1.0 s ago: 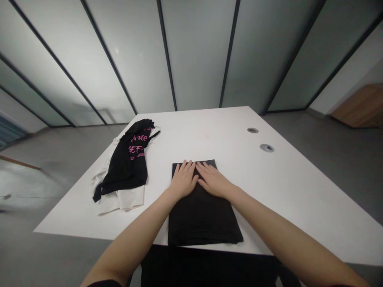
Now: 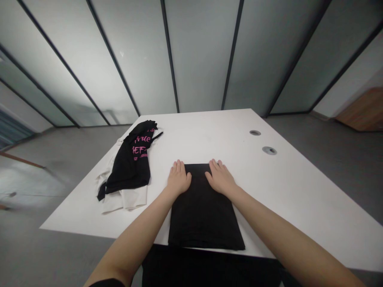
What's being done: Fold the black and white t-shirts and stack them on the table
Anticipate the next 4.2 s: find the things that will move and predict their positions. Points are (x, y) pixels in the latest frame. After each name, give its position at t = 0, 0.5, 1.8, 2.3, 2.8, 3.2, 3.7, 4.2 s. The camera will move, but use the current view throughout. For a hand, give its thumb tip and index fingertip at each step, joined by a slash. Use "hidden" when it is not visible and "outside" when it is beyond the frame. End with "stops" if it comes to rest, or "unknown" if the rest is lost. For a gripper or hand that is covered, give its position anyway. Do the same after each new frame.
plain black folded t-shirt: (203, 203) (203, 199) (202, 178) (203, 177) (202, 174) (206, 167) (206, 161) (210, 161)
left hand: (188, 173)/(181, 163) (190, 174)/(190, 163) (194, 177)/(191, 164) (188, 173)/(181, 164) (199, 180)/(194, 168) (209, 200)/(206, 175) (198, 183)/(189, 166) (194, 182)/(200, 180)
right hand: (207, 172)/(210, 162) (196, 185)/(193, 172) (196, 172)/(195, 163) (209, 170)/(207, 160) (202, 178)/(199, 168) (210, 169)/(205, 162) (199, 180)/(193, 170) (203, 181)/(203, 178)

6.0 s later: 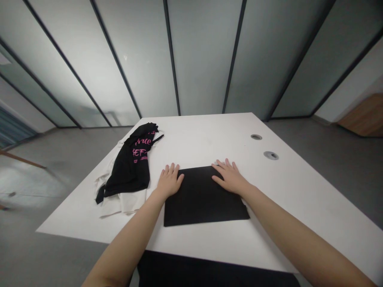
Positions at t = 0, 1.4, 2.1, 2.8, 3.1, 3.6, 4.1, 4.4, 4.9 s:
plain black folded t-shirt: (202, 194) (223, 160) (269, 153) stops
black t-shirt with pink lettering: (132, 161) (132, 161) (132, 161) (132, 161) (129, 159) (146, 159) (157, 161) (170, 166) (196, 189)
left hand: (182, 175)/(179, 166) (185, 178)/(187, 171) (182, 177)/(177, 167) (140, 149)/(130, 149) (136, 154)/(128, 155) (209, 177)/(214, 162) (173, 161)/(168, 162) (200, 164)/(196, 171) (175, 156)/(168, 147)
right hand: (212, 176)/(211, 165) (216, 173)/(213, 164) (245, 159)/(248, 156) (249, 157)/(245, 156) (250, 157)/(246, 157) (233, 159)/(228, 159) (209, 175)/(204, 166) (218, 161)/(212, 157) (215, 170)/(217, 164)

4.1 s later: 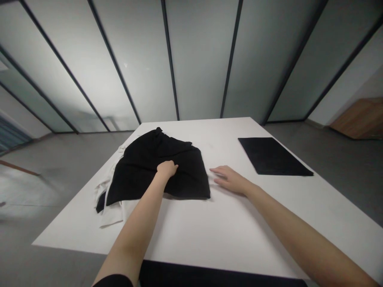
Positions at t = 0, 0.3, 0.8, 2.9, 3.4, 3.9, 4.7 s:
black t-shirt with pink lettering: (162, 166) (178, 171) (202, 194) (204, 190) (206, 193) (210, 201) (214, 209)
left hand: (177, 166)/(172, 167) (207, 169)/(203, 176) (180, 160)/(172, 152) unknown
right hand: (215, 179)/(209, 171) (223, 165)/(217, 162) (220, 174)/(221, 168) (270, 149)/(260, 152) (230, 161)/(230, 153) (220, 169)/(218, 165) (222, 207)/(213, 205)

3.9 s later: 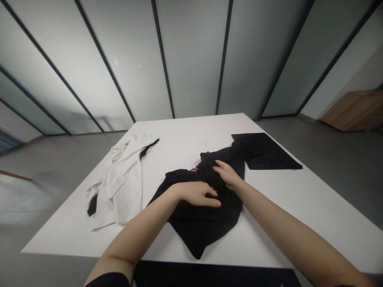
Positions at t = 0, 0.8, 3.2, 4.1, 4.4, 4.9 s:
black t-shirt with pink lettering: (200, 199) (205, 207) (198, 179) (192, 167) (193, 165) (191, 155)
left hand: (220, 203)/(214, 204) (193, 182)/(207, 179) (143, 157)/(144, 156) (140, 140)/(128, 134) (173, 164)/(170, 162) (188, 170)/(182, 160)
right hand: (211, 166)/(209, 163) (211, 205)/(203, 203) unknown

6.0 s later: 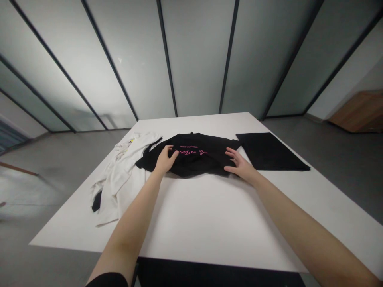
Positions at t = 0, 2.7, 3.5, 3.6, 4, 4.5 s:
black t-shirt with pink lettering: (194, 155) (193, 193) (197, 196) (198, 197) (205, 206) (205, 216)
left hand: (177, 152)/(174, 147) (81, 152)/(120, 153) (175, 162)/(172, 157) (177, 164)/(175, 159) (183, 184)/(178, 173) (182, 190)/(175, 192)
right hand: (225, 165)/(225, 150) (278, 131)/(257, 145) (219, 159)/(223, 153) (221, 160)/(223, 155) (228, 171)/(235, 164) (237, 172)/(248, 176)

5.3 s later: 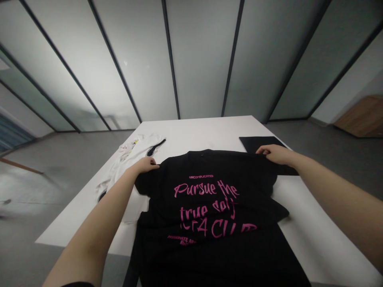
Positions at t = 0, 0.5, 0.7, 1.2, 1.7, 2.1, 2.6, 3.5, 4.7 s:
black t-shirt with pink lettering: (208, 219) (203, 206) stops
left hand: (158, 166)/(155, 166) (152, 149)/(150, 145) (176, 154)/(174, 152) (172, 158)/(167, 154) (169, 158)/(163, 154) (169, 158)/(164, 154) (169, 158)/(164, 154) (179, 148)/(174, 147) (167, 149)/(166, 149)
right hand: (267, 158)/(255, 156) (265, 148)/(262, 144) (235, 149)/(232, 144) (231, 157)/(236, 152) (266, 158)/(277, 159) (233, 147)/(232, 145) (220, 161)/(224, 155) (221, 154)/(224, 148) (228, 152)/(223, 149)

